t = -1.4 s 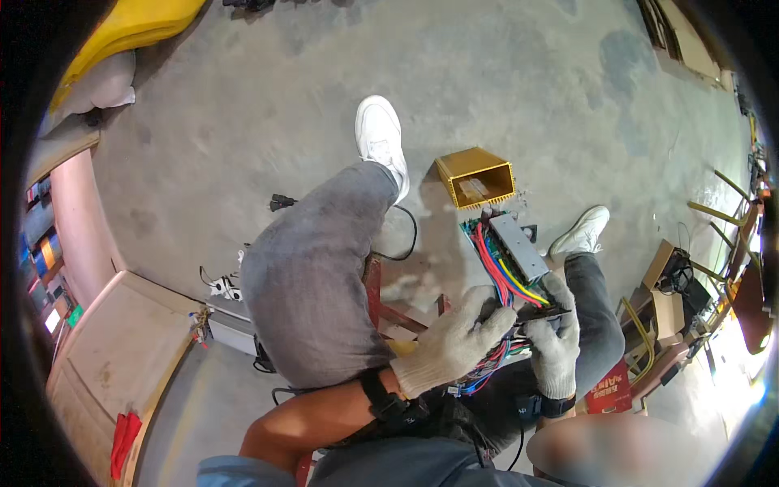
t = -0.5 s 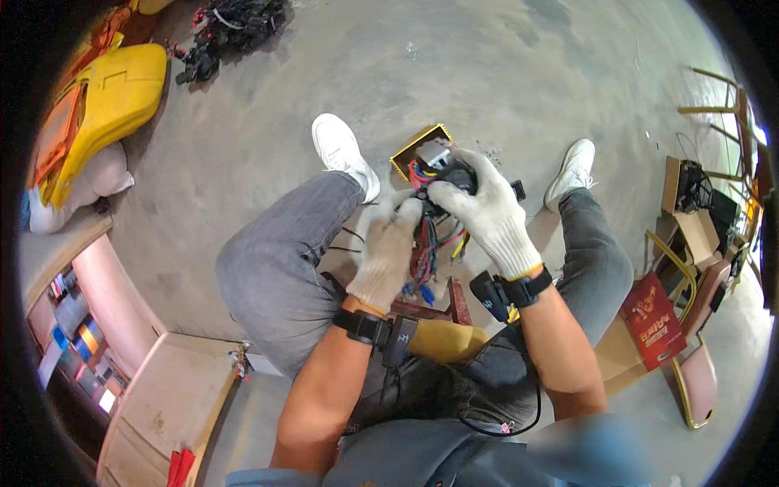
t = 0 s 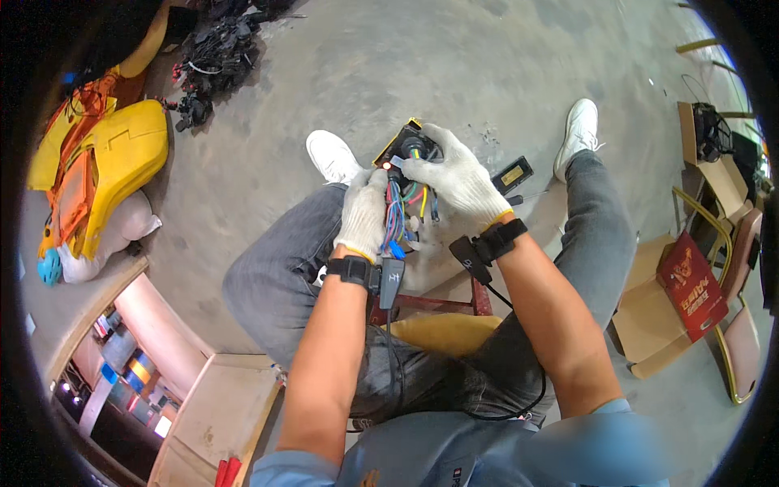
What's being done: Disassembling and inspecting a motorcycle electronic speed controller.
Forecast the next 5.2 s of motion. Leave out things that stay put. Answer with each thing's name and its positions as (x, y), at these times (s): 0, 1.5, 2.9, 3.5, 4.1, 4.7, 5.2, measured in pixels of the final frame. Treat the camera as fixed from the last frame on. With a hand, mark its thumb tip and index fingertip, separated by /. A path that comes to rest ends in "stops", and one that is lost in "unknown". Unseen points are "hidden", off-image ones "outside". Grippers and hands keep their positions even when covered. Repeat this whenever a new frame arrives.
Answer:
gold finned aluminium controller housing: (396, 142) (425, 142) (478, 329) (500, 340) (481, 295) (504, 230) (537, 221)
circuit board with black end cap and coloured wires: (408, 173) (397, 141) (312, 377) (325, 386) (352, 396) (375, 405) (371, 449)
left hand: (380, 172)/(390, 177) (406, 164)/(383, 114) (366, 370)/(325, 240) (370, 368)/(337, 247) (383, 398)/(347, 284) (422, 437)/(350, 293) outside/(343, 363)
right hand: (405, 165)/(421, 134) (443, 178)/(434, 181) (550, 302)/(512, 241) (559, 322)/(520, 260) (587, 253)/(537, 226) (617, 233)/(579, 192) (638, 238)/(606, 196)

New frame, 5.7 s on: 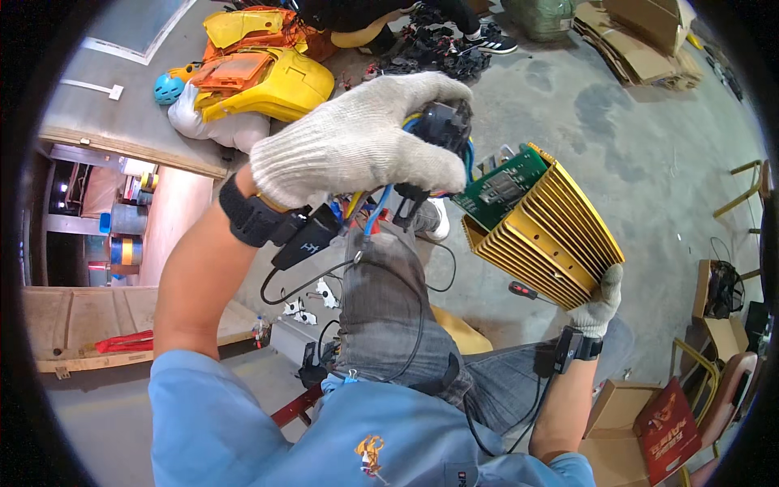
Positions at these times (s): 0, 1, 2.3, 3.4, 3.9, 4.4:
gold finned aluminium controller housing: (550, 234) (547, 229) (565, 227) (534, 246) (548, 224) (544, 231)
circuit board with black end cap and coloured wires: (450, 152) (445, 79) (495, 80) (606, 162) (579, 151) (550, 149)
left hand: (461, 182)/(462, 114) (358, 92)/(420, 57) (321, 162)/(386, 44) (504, 212)/(598, 213) (515, 172)/(602, 157) (486, 176)/(570, 160)
right hand: (618, 270)/(600, 242) (616, 253)/(596, 231) (620, 250)/(605, 229) (609, 254)/(588, 229) (613, 261)/(589, 231) (606, 273)/(584, 236)

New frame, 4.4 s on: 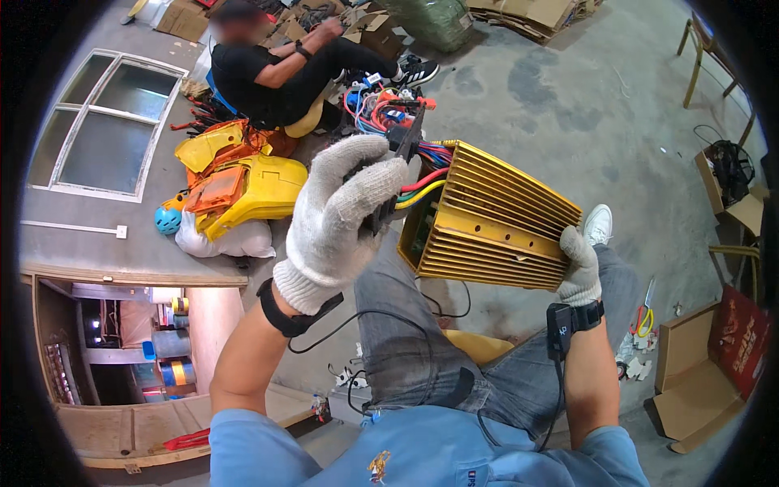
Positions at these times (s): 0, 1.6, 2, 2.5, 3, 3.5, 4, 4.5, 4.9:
gold finned aluminium controller housing: (493, 223) (503, 215) (490, 228) (480, 239) (486, 226) stops
circuit board with black end cap and coloured wires: (408, 164) (412, 164) (417, 182) (415, 205) (407, 192) (396, 188) (400, 179) (411, 183) (402, 183)
left hand: (388, 209)/(399, 170) (423, 218)/(429, 213) (403, 200)/(434, 215) (399, 234)/(427, 240) (404, 219)/(419, 209) (396, 211)/(407, 204) (387, 208)/(416, 211) (385, 200)/(430, 217) (386, 194)/(429, 213)
right hand: (568, 229)/(537, 207) (563, 217)/(550, 205) (537, 223)/(524, 210) (516, 227)/(506, 220) (532, 219)/(518, 207) (527, 224)/(515, 205) (536, 225)/(520, 203) (530, 228)/(515, 208) (525, 231)/(512, 211)

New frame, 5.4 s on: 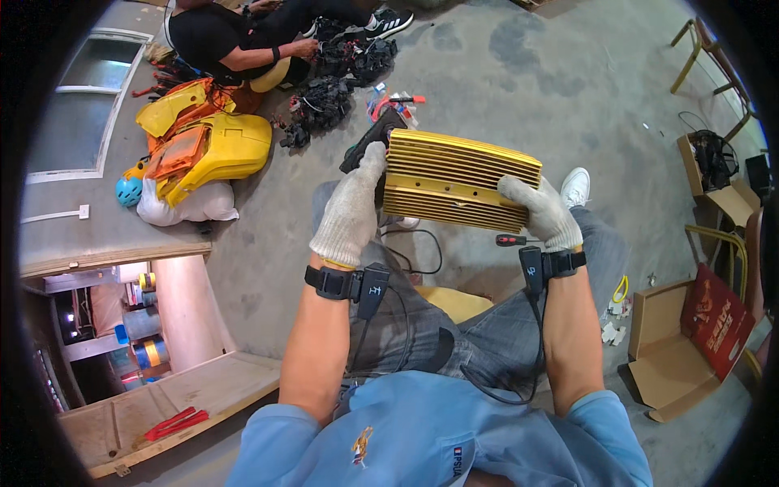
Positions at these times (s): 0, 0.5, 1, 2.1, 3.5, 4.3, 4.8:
gold finned aluminium controller housing: (460, 180) (460, 178) (462, 181) (464, 183) (462, 191) (461, 199) (463, 198)
circuit board with black end cap and coloured wires: (379, 133) (377, 128) (381, 135) (378, 145) (381, 152) (382, 163) (383, 163)
left hand: (371, 141)/(402, 157) (374, 136)/(402, 146) (382, 147)/(409, 148) (389, 160)/(406, 168) (396, 173)/(406, 174) (403, 185)/(408, 187) (405, 182)/(413, 188)

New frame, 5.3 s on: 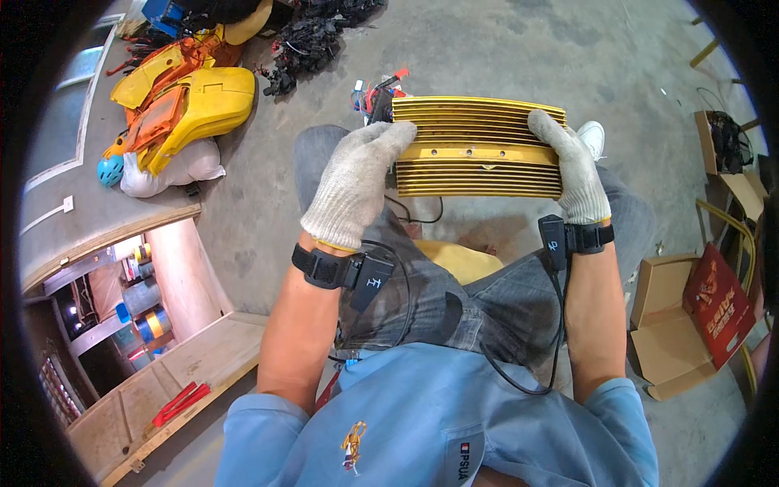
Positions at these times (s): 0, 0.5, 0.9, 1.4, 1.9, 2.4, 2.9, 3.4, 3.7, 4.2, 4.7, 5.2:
gold finned aluminium controller housing: (478, 147) (477, 154) (479, 149) (491, 147) (490, 183) (489, 188) (493, 199) (486, 208) (482, 212) (485, 219) stops
circuit board with black end cap and coloured wires: (381, 105) (385, 112) (383, 116) (390, 114) (400, 130) (407, 137) (419, 143) (415, 147) stops
left hand: (404, 126)/(416, 138) (404, 133)/(417, 135) (405, 135)/(419, 136) (406, 131)/(426, 140) (403, 151)/(431, 159) (417, 158)/(440, 162) (427, 161)/(450, 174) (429, 175)/(437, 190) (424, 176)/(434, 190) stops
right hand: (535, 112)/(518, 118) (531, 116)/(519, 122) (553, 101)/(539, 117) (586, 110)/(560, 114) (558, 180)/(561, 156) (592, 176)/(571, 168) (585, 194)/(561, 181) (557, 202)/(533, 193) (552, 211)/(529, 200) (559, 220)/(539, 208) (552, 213)/(538, 202) (550, 220)/(538, 211)

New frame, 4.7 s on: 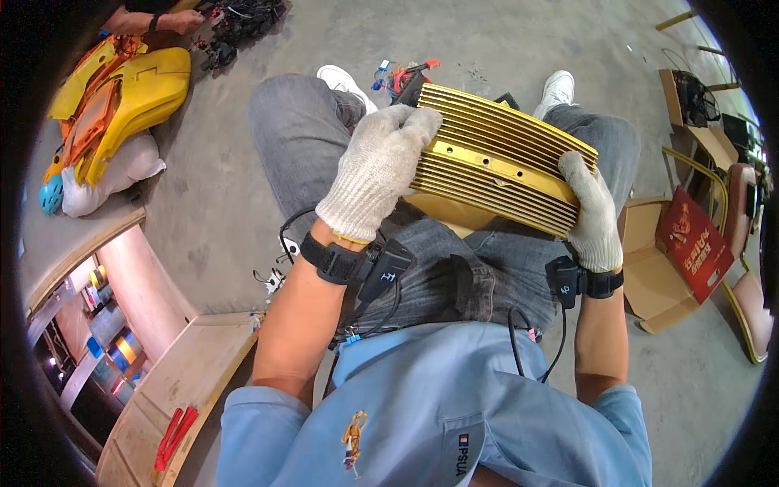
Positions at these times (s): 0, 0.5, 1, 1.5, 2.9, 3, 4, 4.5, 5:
gold finned aluminium controller housing: (503, 158) (499, 161) (487, 156) (490, 165) (477, 168) (476, 167) (488, 155) (504, 152) (512, 150)
circuit board with black end cap and coloured wires: (409, 90) (407, 88) (388, 73) (397, 77) (386, 70) (384, 69) (402, 46) (423, 39) (433, 31)
left hand: (431, 115)/(432, 134) (430, 111)/(429, 134) (417, 103)/(411, 129) (421, 131)/(415, 144) (409, 120)/(407, 131) (408, 118)/(406, 129) (422, 94)/(414, 114) (444, 87)/(433, 104) (462, 85)/(427, 90)
right hand: (569, 155)/(545, 144) (568, 161)/(546, 154) (569, 168)/(541, 145) (554, 169)/(539, 146) (548, 182)/(517, 156) (544, 185)/(513, 158) (543, 186)/(514, 152) (555, 182)/(532, 149) (558, 180)/(535, 145)

